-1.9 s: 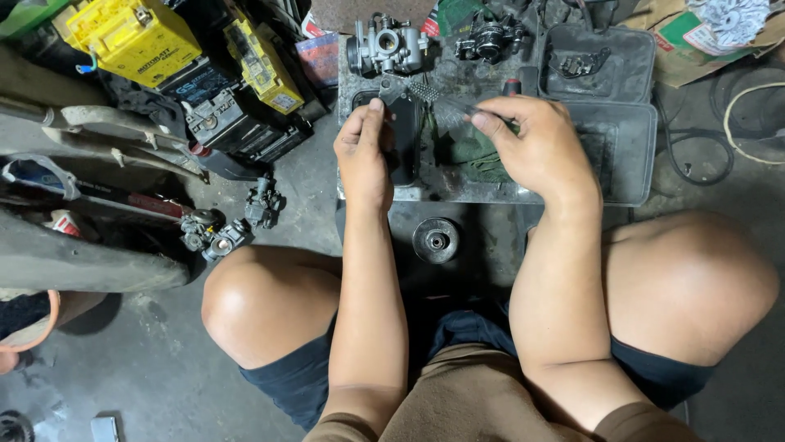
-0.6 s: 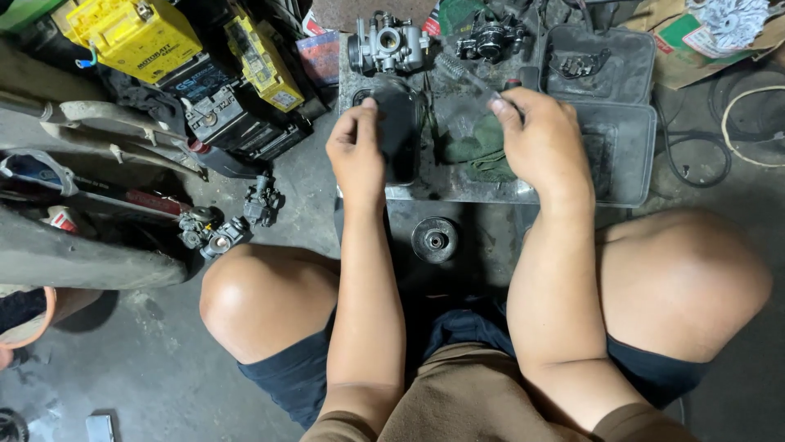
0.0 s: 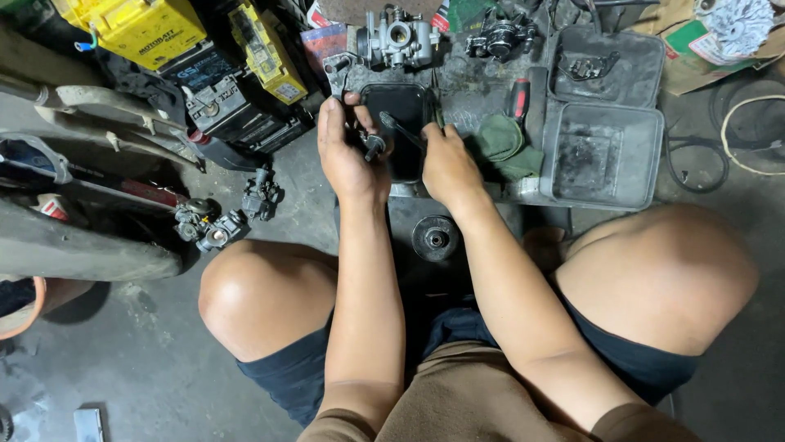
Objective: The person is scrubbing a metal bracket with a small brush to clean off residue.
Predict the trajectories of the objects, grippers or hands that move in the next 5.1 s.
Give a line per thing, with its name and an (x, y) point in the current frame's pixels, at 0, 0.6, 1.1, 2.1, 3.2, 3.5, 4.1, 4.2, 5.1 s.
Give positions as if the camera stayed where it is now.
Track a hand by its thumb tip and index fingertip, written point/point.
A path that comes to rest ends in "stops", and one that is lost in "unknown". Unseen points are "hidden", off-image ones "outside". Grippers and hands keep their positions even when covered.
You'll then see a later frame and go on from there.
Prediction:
dark curved metal bracket: (352, 119) (345, 123) (379, 120) (411, 106) (396, 107) (395, 108) (393, 96) (395, 95) (416, 97)
small gray toothbrush: (415, 139) (438, 125) (443, 137) (461, 109) (447, 89) (438, 95) (438, 92) (440, 91) (463, 86)
left hand: (327, 99)/(350, 94) (318, 102)/(342, 102) (335, 94)/(381, 95) (360, 97)/(415, 92) (376, 99)/(402, 98) (378, 100)/(400, 101) (397, 103)/(403, 97) (400, 104)/(402, 96) (423, 110)/(419, 97)
right hand: (435, 156)/(425, 139) (446, 130)/(445, 126) (468, 145)/(462, 136) (477, 122)/(476, 113) (466, 107)/(469, 93) (455, 111)/(455, 97) (457, 108)/(459, 94) (458, 111)/(460, 97) (480, 104)/(481, 92)

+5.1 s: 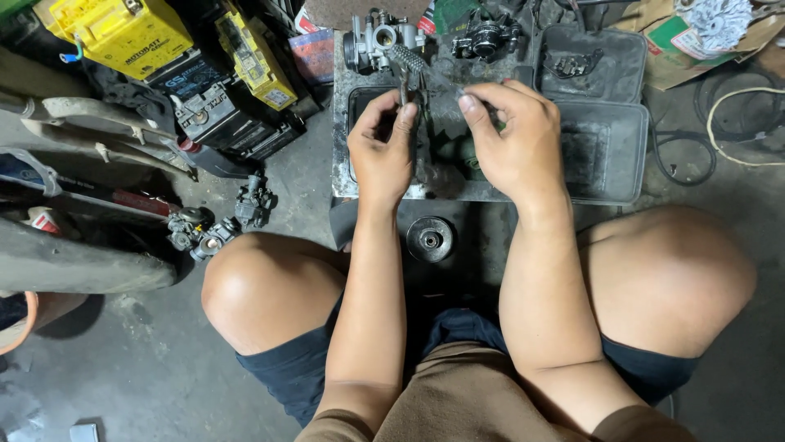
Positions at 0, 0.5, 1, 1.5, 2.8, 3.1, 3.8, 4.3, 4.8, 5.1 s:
dark curved metal bracket: (404, 98) (406, 96) (401, 96) (350, 113) (358, 110) (356, 109) (365, 106) (371, 107) (357, 113) (365, 113)
small gray toothbrush: (449, 86) (466, 77) (446, 84) (436, 120) (428, 134) (439, 133) (441, 132) (434, 132) (447, 133) (437, 129)
left hand: (411, 112)/(406, 98) (415, 113)/(405, 98) (408, 111)/(406, 98) (333, 106)/(353, 92) (339, 104)/(368, 98) (337, 104)/(364, 98) (347, 100)/(372, 105) (353, 102)/(380, 110) (337, 104)/(365, 109) (346, 102)/(375, 111)
right hand: (466, 104)/(467, 92) (483, 98)/(483, 87) (463, 103)/(464, 89) (451, 125)/(448, 121) (444, 141)/(452, 131) (455, 141)/(462, 129) (459, 141)/(467, 130) (449, 143)/(453, 132) (466, 145)/(473, 133) (456, 138)/(461, 127)

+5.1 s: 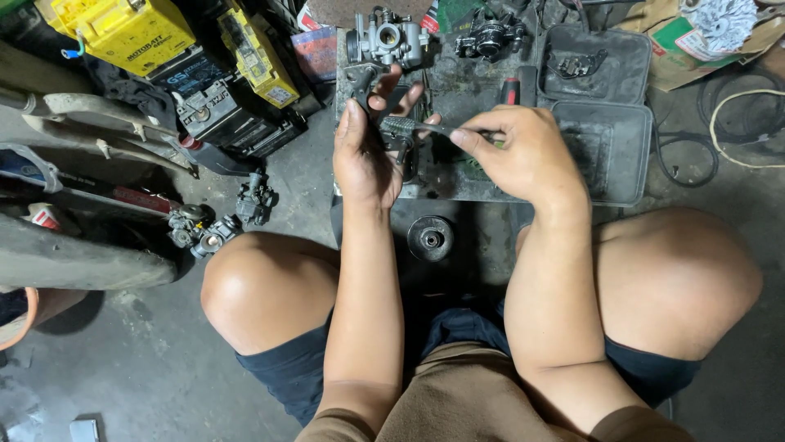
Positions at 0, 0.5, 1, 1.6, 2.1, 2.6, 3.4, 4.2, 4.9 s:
dark curved metal bracket: (369, 113) (362, 116) (371, 111) (356, 118) (375, 128) (357, 115) (358, 115) (375, 102) (386, 96)
small gray toothbrush: (442, 130) (446, 131) (432, 133) (444, 134) (433, 138) (431, 144) (437, 129) (424, 124) (430, 120)
left hand: (350, 102)/(379, 111) (338, 104)/(371, 105) (356, 106)/(383, 108) (330, 109)/(361, 112) (347, 107)/(356, 108) (339, 103)/(365, 97) (322, 108)/(353, 104) (316, 116)/(381, 80) (332, 109)/(401, 75)
right hand: (460, 139)/(466, 128) (466, 142)/(473, 131) (449, 143)/(453, 131) (462, 145)/(469, 135) (451, 150)/(455, 139) (450, 150)/(450, 140) (452, 139)/(460, 126) (442, 135)/(449, 132) (445, 131)/(457, 128)

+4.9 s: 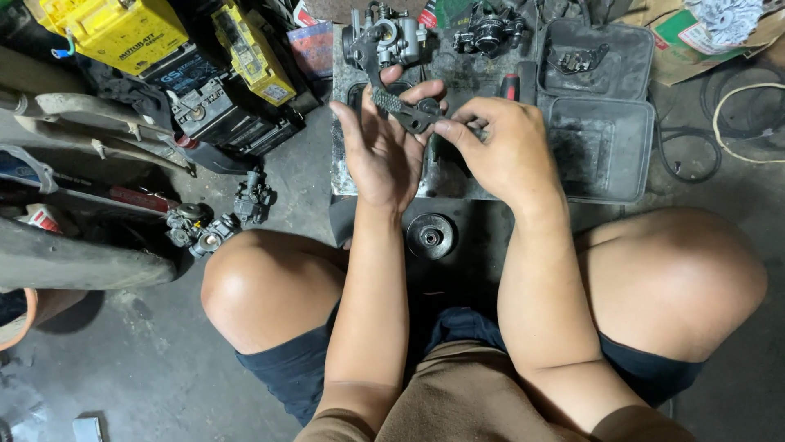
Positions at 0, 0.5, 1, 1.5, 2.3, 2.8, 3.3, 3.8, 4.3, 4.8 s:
dark curved metal bracket: (383, 93) (401, 105) (397, 108) (394, 108) (406, 104) (412, 103) (424, 103) (441, 121) (427, 108) (380, 108)
small gray toothbrush: (428, 118) (446, 89) (445, 91) (462, 82) (461, 91) (458, 97) (464, 113) (504, 74) (501, 72) (444, 113)
left hand: (328, 108)/(398, 72) (371, 96)/(419, 96) (371, 96)/(407, 103) (367, 96)/(403, 106) (414, 107)/(407, 95) (417, 110)/(410, 95) (426, 116)/(419, 105) (447, 137)/(435, 97) (429, 111)/(442, 105) (381, 103)/(395, 97)
right hand: (443, 129)/(455, 126) (461, 103)/(473, 107) (463, 109)/(478, 104) (477, 97)/(483, 108) (474, 105)/(488, 100) (468, 105)/(474, 109) (469, 115)/(466, 108) (481, 102)/(481, 89) (472, 93)/(474, 82) (460, 112)/(452, 126)

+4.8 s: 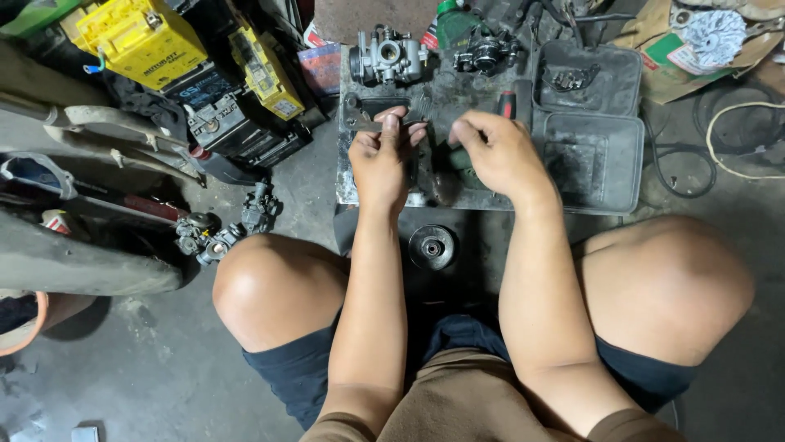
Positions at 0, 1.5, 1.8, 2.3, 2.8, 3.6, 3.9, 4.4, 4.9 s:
dark curved metal bracket: (386, 123) (382, 120) (387, 121) (396, 118) (395, 119) (397, 116) (398, 118) (401, 119) (406, 115)
small gray toothbrush: (446, 128) (442, 132) (443, 131) (443, 129) (436, 129) (433, 129) (442, 128) (430, 134) (429, 133)
left hand: (388, 118)/(401, 113) (383, 115)/(392, 124) (372, 111)/(390, 124) (386, 115)/(405, 101) (363, 115)/(398, 97) (364, 115)/(396, 93) (368, 116)/(399, 96) (351, 120)/(402, 92) (352, 120)/(396, 98)
right hand: (461, 127)/(454, 140) (454, 134)/(446, 148) (456, 132)/(448, 146) (455, 137)/(448, 147) (447, 138)/(445, 147) (443, 137)/(440, 149) (452, 134)/(448, 143) (438, 140)/(437, 151) (438, 141)/(436, 148)

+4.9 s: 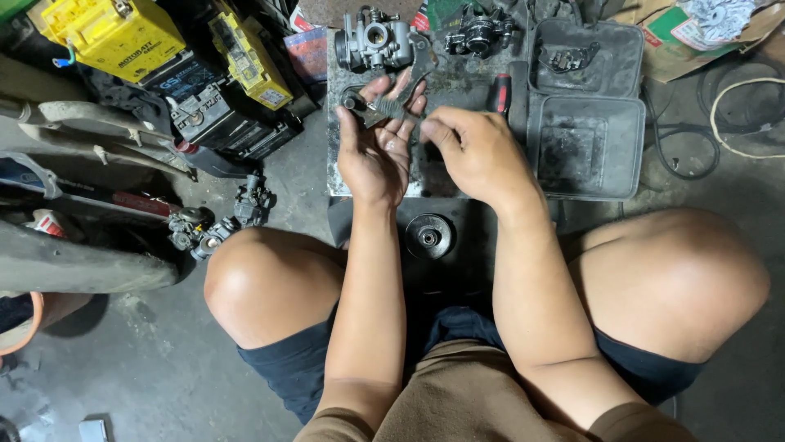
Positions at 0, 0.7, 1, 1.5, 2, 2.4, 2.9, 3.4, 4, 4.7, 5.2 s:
dark curved metal bracket: (395, 101) (397, 101) (397, 100) (402, 100) (408, 100) (423, 108) (424, 120) (424, 125) (424, 157) (412, 165) (411, 168)
small gray toothbrush: (420, 119) (411, 121) (411, 124) (412, 134) (418, 132) (429, 120) (430, 122) (448, 108) (454, 112) (460, 119) (464, 116)
left hand: (337, 108)/(384, 82) (345, 108)/(387, 70) (347, 107)/(387, 67) (354, 108)/(396, 72) (350, 102)/(399, 78) (350, 100)/(414, 88) (363, 104)/(424, 99) (363, 103)/(419, 115) (383, 103)/(436, 146) (385, 105)/(422, 149) (391, 111)/(411, 140)
right hand: (430, 129)/(428, 135) (422, 127)/(416, 127) (419, 130)/(417, 131) (422, 140)/(418, 140) (428, 136)/(423, 133) (441, 125)/(436, 121) (436, 126)/(454, 120) (459, 109)/(469, 113) (463, 113)/(468, 109) (470, 122)/(475, 113) (477, 119)/(479, 116)

